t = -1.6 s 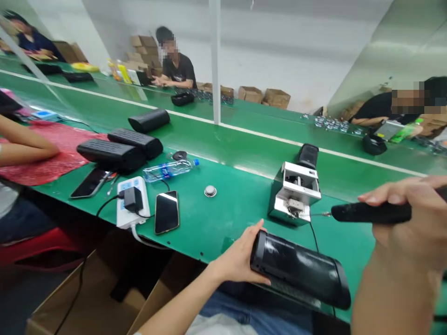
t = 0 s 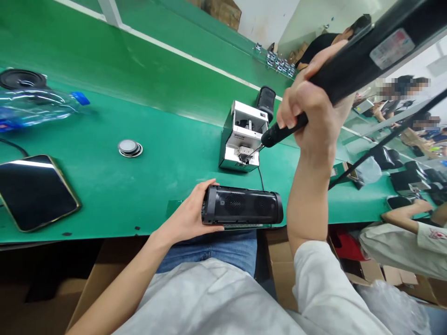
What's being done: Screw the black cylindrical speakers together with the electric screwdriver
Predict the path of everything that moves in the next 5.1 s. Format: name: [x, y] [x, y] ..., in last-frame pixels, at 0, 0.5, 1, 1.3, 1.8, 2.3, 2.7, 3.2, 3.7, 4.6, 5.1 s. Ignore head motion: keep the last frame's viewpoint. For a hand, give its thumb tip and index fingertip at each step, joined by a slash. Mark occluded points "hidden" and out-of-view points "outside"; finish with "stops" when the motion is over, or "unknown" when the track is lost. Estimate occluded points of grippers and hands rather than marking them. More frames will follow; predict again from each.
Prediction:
black electric screwdriver: [328, 86] [332, 89] [333, 132] [320, 136] [307, 115] [266, 118] [248, 133] [276, 125] [322, 95] stops
right hand: [299, 74]/[305, 78] [304, 70]/[312, 81] [334, 102]/[354, 84] [336, 84]/[356, 69] [311, 74]/[318, 73] [225, 82]/[253, 81] [199, 137]/[229, 137] [238, 91]/[257, 113] [297, 78]/[302, 89] [299, 71]/[304, 82] [311, 68]/[316, 81]

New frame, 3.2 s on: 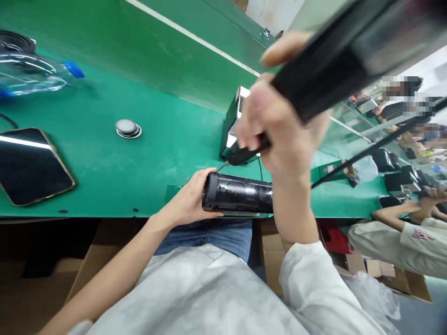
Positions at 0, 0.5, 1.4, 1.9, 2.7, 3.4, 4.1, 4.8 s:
black electric screwdriver: [300, 93] [339, 78] [336, 75] [338, 77] [338, 77] [328, 63] [344, 119] [294, 130]

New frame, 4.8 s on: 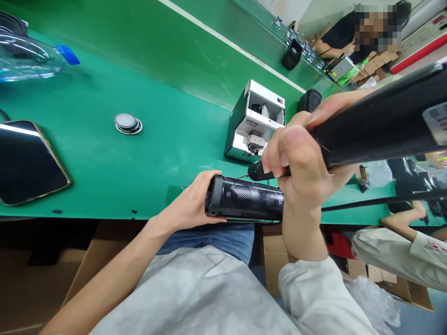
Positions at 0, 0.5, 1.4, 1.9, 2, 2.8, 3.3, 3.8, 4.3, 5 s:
black electric screwdriver: [332, 141] [317, 148] [405, 62] outside outside outside [385, 168] [401, 157] [398, 62] [441, 112]
right hand: [279, 132]/[302, 126] [266, 144]/[272, 141] [408, 0]/[373, 55] outside outside [443, 131]/outside [349, 155]/[365, 161] [363, 152]/[389, 143] [385, 10]/[368, 51] [440, 68]/outside

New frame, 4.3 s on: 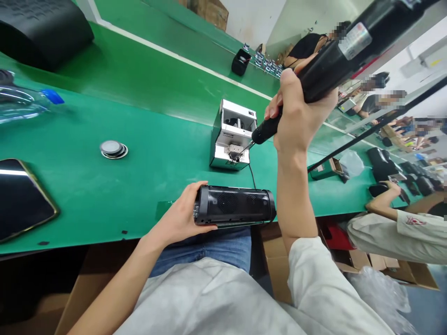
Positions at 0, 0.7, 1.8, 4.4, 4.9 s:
black cylindrical speaker: [235, 206] [234, 206] [231, 206] [228, 210] [227, 209]
black electric screwdriver: [309, 84] [337, 114] [331, 162] [206, 259] [267, 176]
right hand: [286, 56]/[292, 77] [326, 88]/[335, 89] [311, 153]/[322, 160] [171, 249]/[214, 212] unknown

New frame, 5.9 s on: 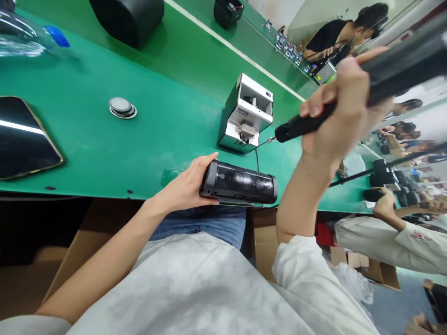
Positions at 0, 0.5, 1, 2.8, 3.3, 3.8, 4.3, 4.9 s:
black electric screwdriver: [349, 98] hidden hidden hidden [344, 198] [340, 202] [429, 164] [347, 57]

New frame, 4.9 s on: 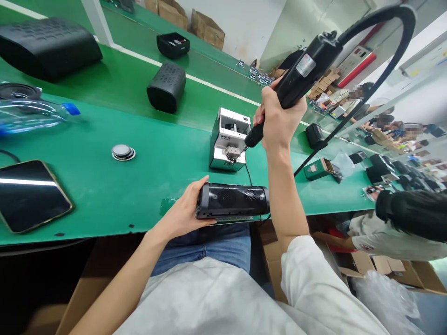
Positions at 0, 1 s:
black electric screwdriver: [285, 93] [373, 206]
right hand: [265, 76]/[270, 90] [363, 189]/[388, 185]

